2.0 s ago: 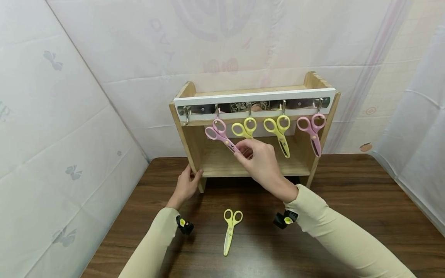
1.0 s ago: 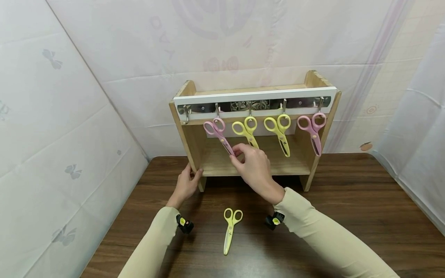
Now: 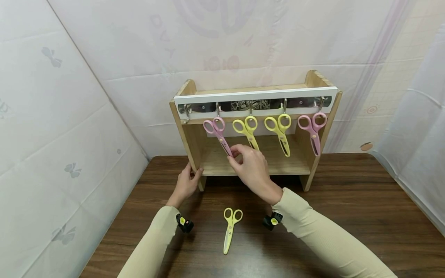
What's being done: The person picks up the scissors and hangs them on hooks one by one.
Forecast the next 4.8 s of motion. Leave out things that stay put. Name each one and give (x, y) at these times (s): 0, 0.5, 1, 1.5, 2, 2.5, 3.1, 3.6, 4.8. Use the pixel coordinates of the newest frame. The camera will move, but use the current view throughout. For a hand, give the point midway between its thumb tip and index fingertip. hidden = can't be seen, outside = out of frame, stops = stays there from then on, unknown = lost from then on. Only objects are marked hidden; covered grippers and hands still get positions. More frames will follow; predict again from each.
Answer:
yellow scissors: (231, 226) (231, 226) (231, 226) (231, 226) (230, 226) (231, 228) (236, 230) (244, 228) (246, 225)
right hand: (223, 155) (224, 156) (220, 184) (216, 226) (218, 239) (218, 241) (235, 241) (249, 234) (252, 233)

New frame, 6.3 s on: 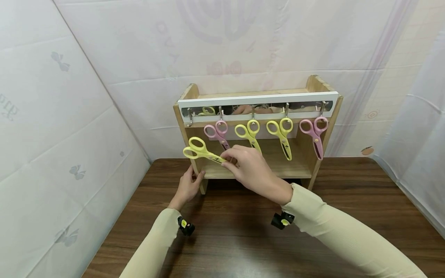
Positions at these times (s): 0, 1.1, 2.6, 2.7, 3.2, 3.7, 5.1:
yellow scissors: (206, 154) (197, 141) (194, 139) stops
right hand: (215, 163) (203, 154) (198, 155) (198, 155) (198, 156) (198, 156) (203, 180)

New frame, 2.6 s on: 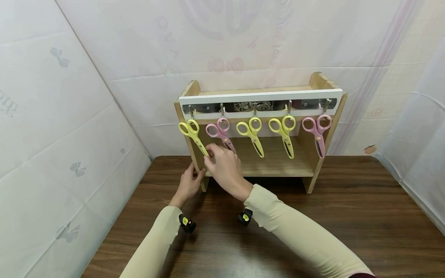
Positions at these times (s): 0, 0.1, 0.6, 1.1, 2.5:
right hand: (199, 153) (199, 153) (199, 154) (199, 154) (204, 178)

